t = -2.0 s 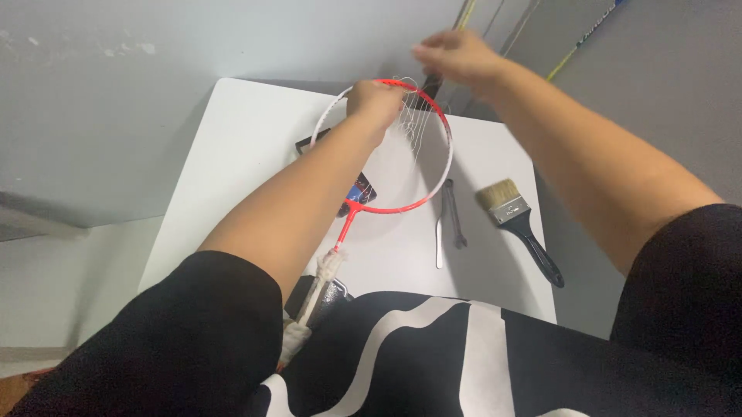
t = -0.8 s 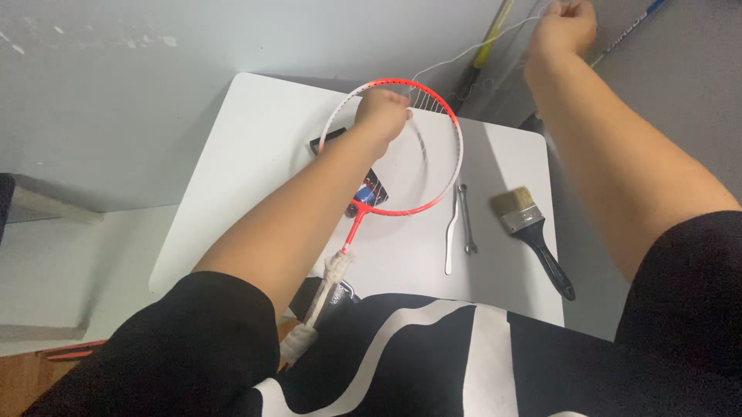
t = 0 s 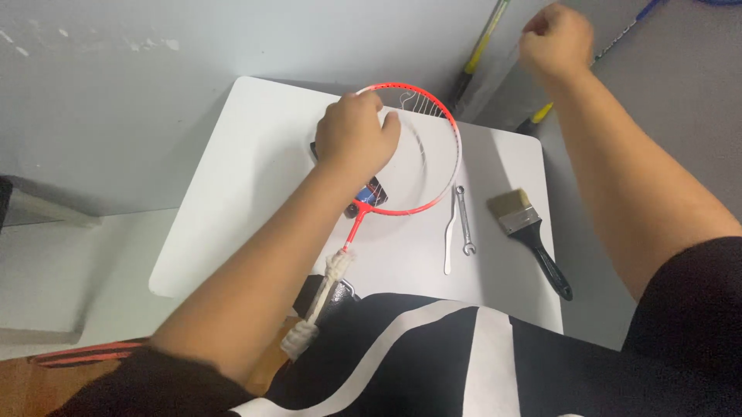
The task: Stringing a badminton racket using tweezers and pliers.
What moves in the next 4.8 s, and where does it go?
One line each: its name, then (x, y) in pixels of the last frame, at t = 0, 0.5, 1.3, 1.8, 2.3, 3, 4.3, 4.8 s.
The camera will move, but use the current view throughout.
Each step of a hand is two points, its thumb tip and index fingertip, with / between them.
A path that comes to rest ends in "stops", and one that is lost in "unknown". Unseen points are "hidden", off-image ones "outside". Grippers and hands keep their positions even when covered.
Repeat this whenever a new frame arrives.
metal tweezers: (449, 232) (449, 232) (449, 232) (449, 232) (446, 227) (444, 223) (389, 225) (389, 224)
left hand: (392, 117)/(375, 112) (366, 196)/(359, 217) (357, 196)/(345, 215) (356, 197)/(345, 216) (363, 210)/(361, 213) (353, 191)/(365, 199) (352, 195)/(364, 197) (366, 205)/(369, 203)
right hand: (530, 34)/(530, 28) (443, 138)/(434, 155) (368, 201)/(364, 213) (366, 203)/(370, 216) (424, 226)/(435, 212) (448, 243)/(445, 241) (403, 232)/(394, 242) (411, 235)/(403, 231)

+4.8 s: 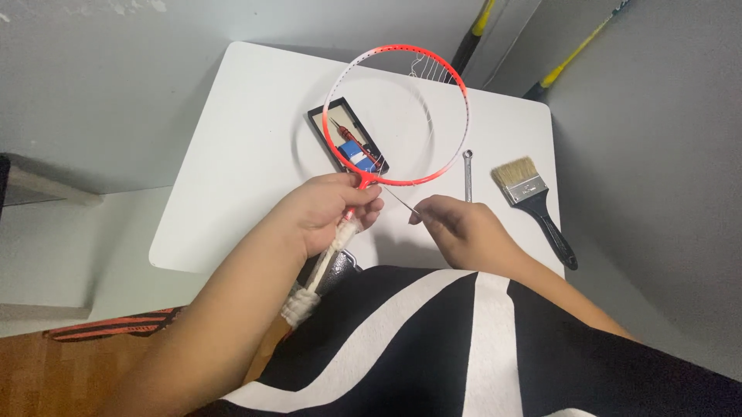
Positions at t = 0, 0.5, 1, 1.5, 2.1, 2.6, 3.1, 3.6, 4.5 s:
right hand: (423, 219)/(414, 215) (435, 226)/(428, 226) (434, 228)/(426, 227) (435, 224)/(426, 224) (441, 216)/(433, 215) (433, 225)/(423, 220) (408, 213)/(402, 226) stops

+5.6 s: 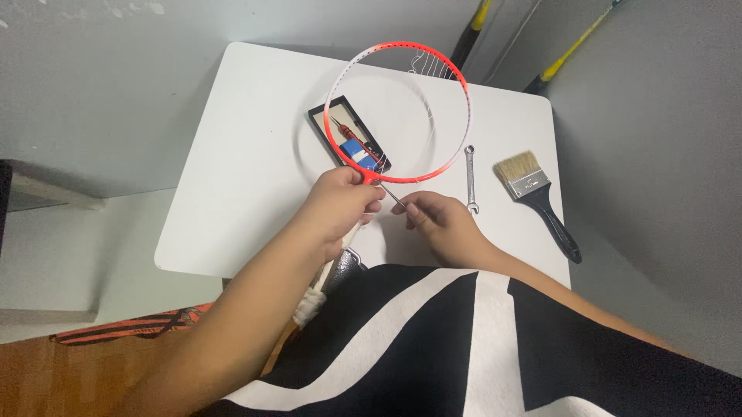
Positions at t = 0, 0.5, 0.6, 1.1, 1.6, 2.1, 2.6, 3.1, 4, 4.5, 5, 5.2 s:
right hand: (406, 209)/(396, 213) (408, 210)/(398, 211) (408, 209)/(398, 212) (409, 211)/(400, 213) (408, 210)/(399, 213) (409, 207)/(400, 212) (411, 206)/(403, 209) (411, 208)/(402, 208) (413, 210)/(403, 212) (415, 215)/(406, 214) (431, 213)/(414, 204) (425, 204)/(416, 197)

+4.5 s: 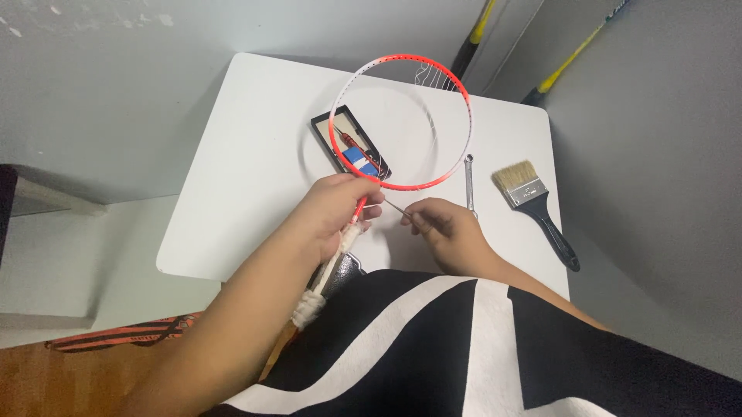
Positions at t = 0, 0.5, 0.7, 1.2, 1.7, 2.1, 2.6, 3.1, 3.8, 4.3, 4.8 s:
red and white badminton racket: (371, 181) (371, 181) (371, 182) (370, 182) (363, 181) (361, 183) (346, 184) (333, 193) (366, 184) (356, 181) (354, 182)
metal tweezers: (402, 212) (407, 207) (403, 202) (398, 202) (393, 220) (406, 221) (434, 224) (438, 205) (424, 198) (416, 171) (416, 171)
left hand: (379, 195)/(380, 191) (380, 204)/(378, 192) (381, 206)/(380, 191) (381, 207)/(380, 187) (370, 187)/(371, 190) (376, 202)/(375, 191) (368, 209)/(362, 191) (365, 215)/(352, 205) (374, 242)/(359, 221) (367, 237)/(371, 231) (366, 240)/(360, 232)
right hand: (414, 220)/(404, 220) (429, 219)/(412, 210) (423, 210)/(415, 203) (417, 210)/(408, 208) (414, 223)/(406, 226) (426, 221)/(415, 226) (443, 233)/(448, 240) (431, 184)/(437, 180) (421, 211)/(432, 213) (367, 201)/(367, 208) (371, 211)/(377, 217)

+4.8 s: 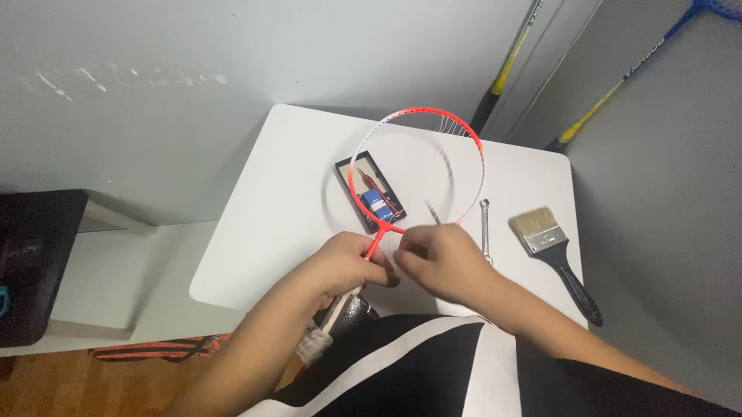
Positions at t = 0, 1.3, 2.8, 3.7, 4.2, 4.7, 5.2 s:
left hand: (394, 283)/(388, 274) (395, 290)/(386, 286) (388, 250)/(384, 258) (392, 254)/(387, 261) (389, 248)/(383, 254) (386, 243)/(382, 255) (385, 230)/(379, 242)
right hand: (399, 256)/(405, 262) (408, 242)/(408, 256) (410, 300)/(410, 309) (404, 292)/(400, 304) (572, 208)/(567, 204) (570, 232)/(562, 240) (576, 240)/(571, 253)

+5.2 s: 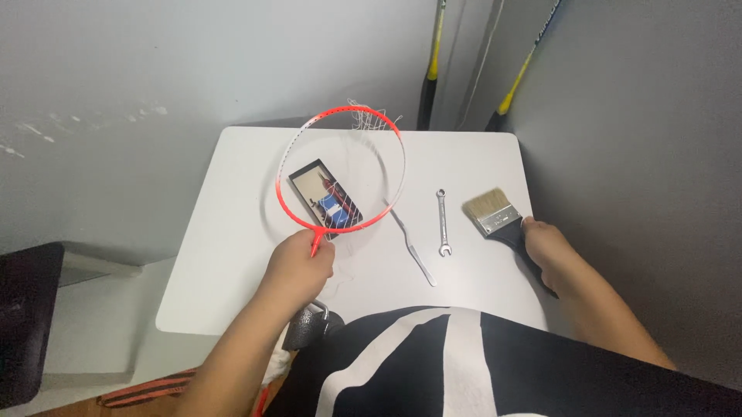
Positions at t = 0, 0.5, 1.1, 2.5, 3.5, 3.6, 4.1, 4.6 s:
white racket string: hidden hidden (342, 270) (385, 299) (379, 282) (376, 291) (354, 298) (387, 290)
left hand: (329, 244)/(326, 257) (332, 248)/(328, 258) (339, 272)/(337, 280) (366, 305)/(366, 305) (377, 304)/(367, 309) (356, 285)/(356, 293) (351, 263)/(345, 275) (344, 277)/(352, 284)
right hand: (533, 221)/(534, 234) (534, 221)/(535, 232) (352, 255)/(346, 271) (363, 255)/(359, 279) (358, 248)/(351, 263) (365, 245)/(364, 260) (363, 271)/(363, 290) (377, 255)/(382, 268)

